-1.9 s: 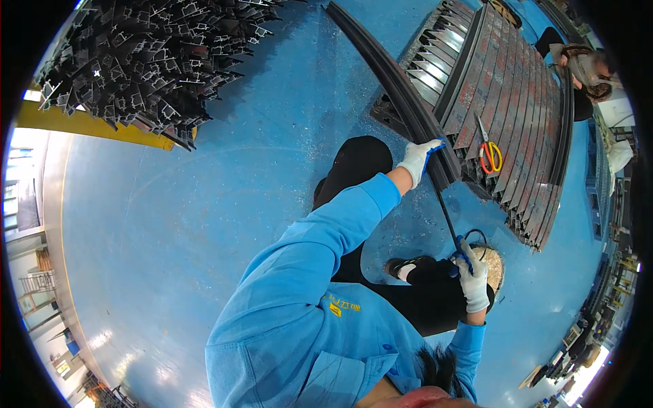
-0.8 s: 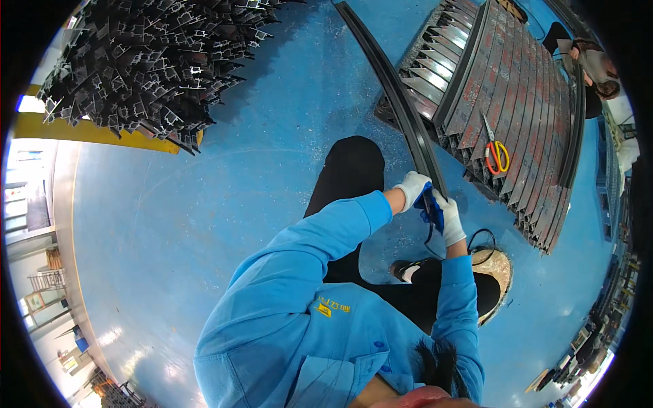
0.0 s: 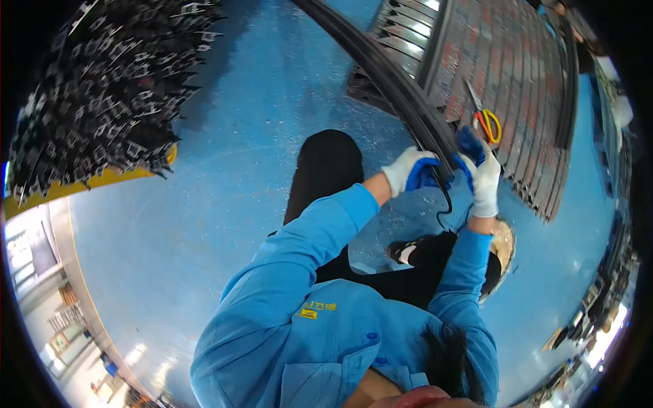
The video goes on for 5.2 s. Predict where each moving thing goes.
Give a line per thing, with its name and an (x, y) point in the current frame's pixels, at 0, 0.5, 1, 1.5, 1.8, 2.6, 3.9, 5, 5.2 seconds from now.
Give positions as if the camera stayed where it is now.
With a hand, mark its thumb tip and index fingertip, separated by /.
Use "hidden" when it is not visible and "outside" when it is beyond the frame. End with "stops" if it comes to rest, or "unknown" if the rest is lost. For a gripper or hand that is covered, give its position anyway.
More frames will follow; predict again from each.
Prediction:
long dark metal profile: (382, 69) (400, 85) (394, 88) (397, 86) (393, 84) (396, 89) (382, 78) outside hidden
scissors with red and yellow handles: (482, 114) (481, 112) (493, 177) (436, 244) (432, 231) (436, 240) (480, 108) stops
black rubber seal strip: (448, 202) (449, 204) (444, 203) (443, 189) (440, 184) (431, 209) (422, 206) (443, 269) (401, 224)
left hand: (435, 158)/(444, 154) (436, 157)/(448, 156) (432, 159)/(444, 160) (436, 162)/(452, 170) (433, 158)/(449, 167) (435, 162)/(450, 167) (421, 137)/(432, 147) (455, 127)/(474, 108) (347, 76)/(386, 73)
right hand: (463, 156)/(470, 142) (482, 124)/(491, 118) (479, 179)/(480, 167) (443, 249)/(428, 240) (434, 234)/(422, 228) (435, 240)/(429, 240) (435, 141)/(438, 134) (519, 243)/(537, 230) (498, 169)/(518, 141)

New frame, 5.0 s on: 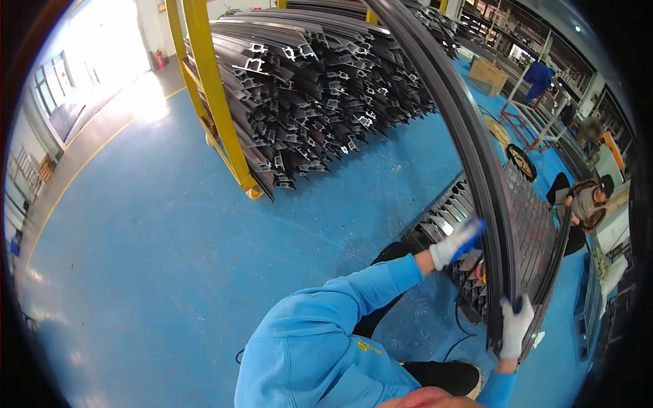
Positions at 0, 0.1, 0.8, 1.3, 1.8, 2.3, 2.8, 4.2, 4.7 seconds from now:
long dark metal profile: (469, 138) (436, 108) (324, 19) (340, 20) hidden hidden hidden hidden hidden
black rubber seal strip: (458, 316) (438, 288) (429, 293) (431, 288) (448, 298) (429, 288) (489, 318) (477, 299) (473, 298)
long dark metal profile: (467, 219) (467, 219) (467, 219) (467, 219) (467, 219) (467, 219) (475, 220) (476, 210) (479, 203)
left hand: (479, 228)/(486, 227) (445, 204)/(456, 209) (436, 250)/(441, 252) (440, 255)/(445, 256) (441, 256)/(447, 255) (434, 242)/(445, 252) (450, 245)/(450, 254) (443, 249)/(447, 233) (445, 235)/(447, 225)
right hand: (502, 307)/(513, 301) (493, 245)/(502, 240) (385, 44)/(400, 36) (386, 37)/(400, 31) (407, 91)/(412, 89) (434, 286)/(428, 285) (497, 301)/(493, 300) (476, 298)/(476, 299) (471, 299)/(472, 300)

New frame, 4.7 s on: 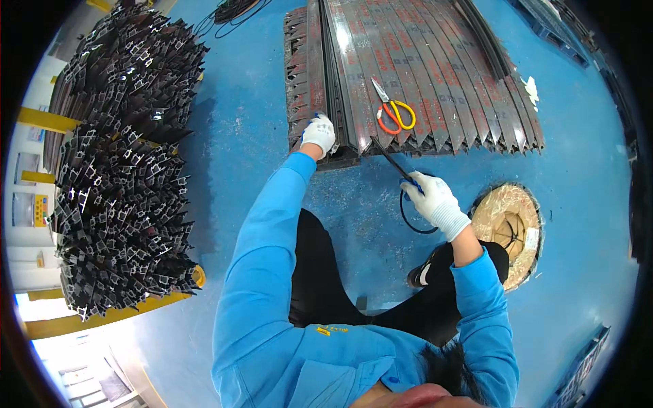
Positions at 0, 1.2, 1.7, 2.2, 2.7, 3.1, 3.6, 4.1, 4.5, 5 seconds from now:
black rubber seal strip: (408, 181) (383, 214) (390, 224) (404, 248) (392, 250) stops
long dark metal profile: (318, 63) (321, 111) (327, 150) (338, 164) (341, 165) (343, 166) stops
left hand: (324, 131)/(317, 120) (335, 194)/(348, 188) (340, 203)/(357, 198) (352, 202)/(368, 198) (356, 199)/(372, 198) stops
right hand: (406, 188)/(411, 180) (362, 194)/(366, 191) (386, 225)/(386, 219) (404, 244)/(403, 237) (394, 252)/(388, 253) (395, 250)/(387, 255) (394, 250)/(385, 255) (395, 252)/(388, 254) stops

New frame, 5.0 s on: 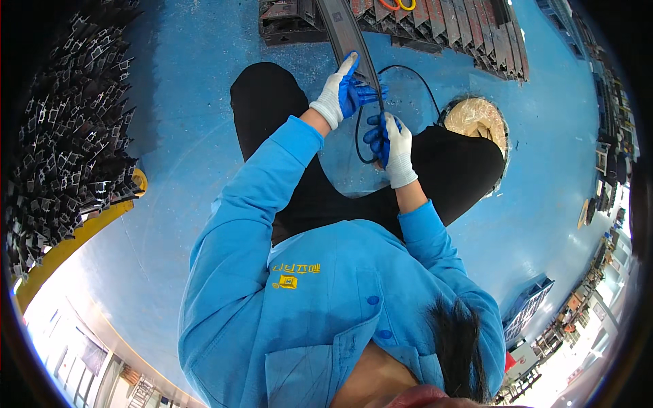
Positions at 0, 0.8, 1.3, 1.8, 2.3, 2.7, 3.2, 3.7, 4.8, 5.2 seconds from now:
black rubber seal strip: (383, 120) (384, 118) (383, 119) (384, 119) (381, 117) (383, 117) (381, 114) (381, 100) stops
long dark metal profile: (340, 24) (339, 25) (340, 26) (340, 27) (341, 27) (342, 28) (336, 26) (335, 17) (333, 5) (333, 5)
left hand: (352, 56)/(366, 60) (353, 56)/(368, 62) (352, 55)/(369, 59) (352, 56)/(367, 61) (355, 58)/(368, 64) (352, 58)/(365, 63) (353, 59)/(364, 63) (351, 56)/(362, 55) (350, 53)/(357, 51) (350, 51)/(359, 50)
right hand: (386, 114)/(377, 117) (389, 114)/(383, 114) (387, 113)/(381, 113) (387, 113)/(378, 116) (386, 111)/(379, 110) (388, 107)/(377, 116) (381, 114)/(376, 118) (379, 102)/(376, 106) (382, 108)/(380, 108) (380, 112)/(376, 111)

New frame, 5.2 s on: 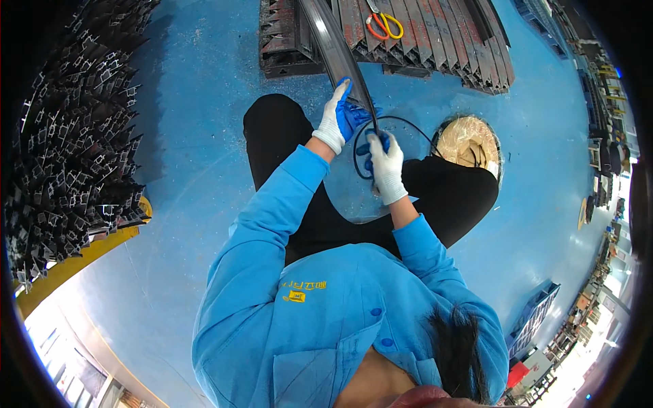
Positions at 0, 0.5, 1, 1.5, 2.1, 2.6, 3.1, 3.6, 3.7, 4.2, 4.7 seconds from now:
black rubber seal strip: (377, 133) (381, 134) (379, 126) (376, 122) (380, 133) (381, 135) (381, 123) (378, 112) (380, 119) (385, 129) (383, 124)
right hand: (376, 139)/(373, 138) (384, 141)/(377, 142) (379, 130)/(378, 129) (376, 127)/(376, 126) (379, 133)/(378, 132) (383, 140)/(382, 140) (384, 137)/(381, 136) (382, 124)/(379, 125) (383, 128)/(380, 128) (389, 140)/(384, 142) (391, 134)/(387, 134)

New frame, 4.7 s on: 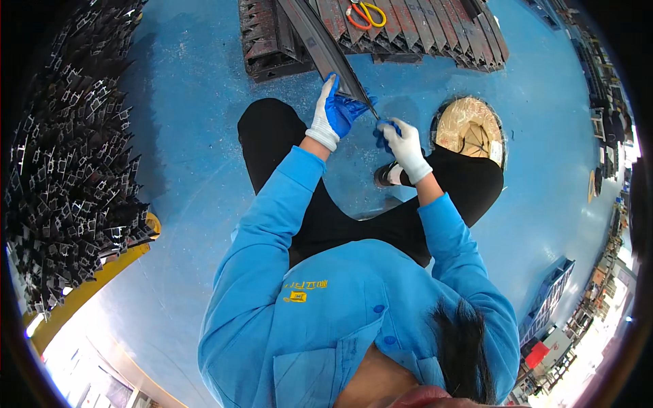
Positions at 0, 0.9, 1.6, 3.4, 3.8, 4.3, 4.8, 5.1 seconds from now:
black rubber seal strip: (377, 117) (378, 119) (374, 114) (472, 132) (446, 128) (417, 130) (373, 134) (404, 148)
long dark metal profile: (314, 35) (299, 16) (311, 27) (310, 21) (311, 21) (314, 32) (294, 12) (291, 9)
left hand: (331, 78)/(349, 76) (332, 77)/(348, 76) (336, 78)/(351, 77) (330, 77)/(352, 78) (336, 77)/(356, 81) (332, 80)/(351, 83) (329, 87)/(345, 88) (326, 87)/(343, 89)
right hand: (385, 127)/(382, 127) (381, 129)/(383, 126) (379, 122)/(377, 124) (573, 118)/(583, 124) (514, 115)/(516, 109) (376, 128)/(373, 127) (368, 134)/(369, 133) (361, 124)/(363, 125)

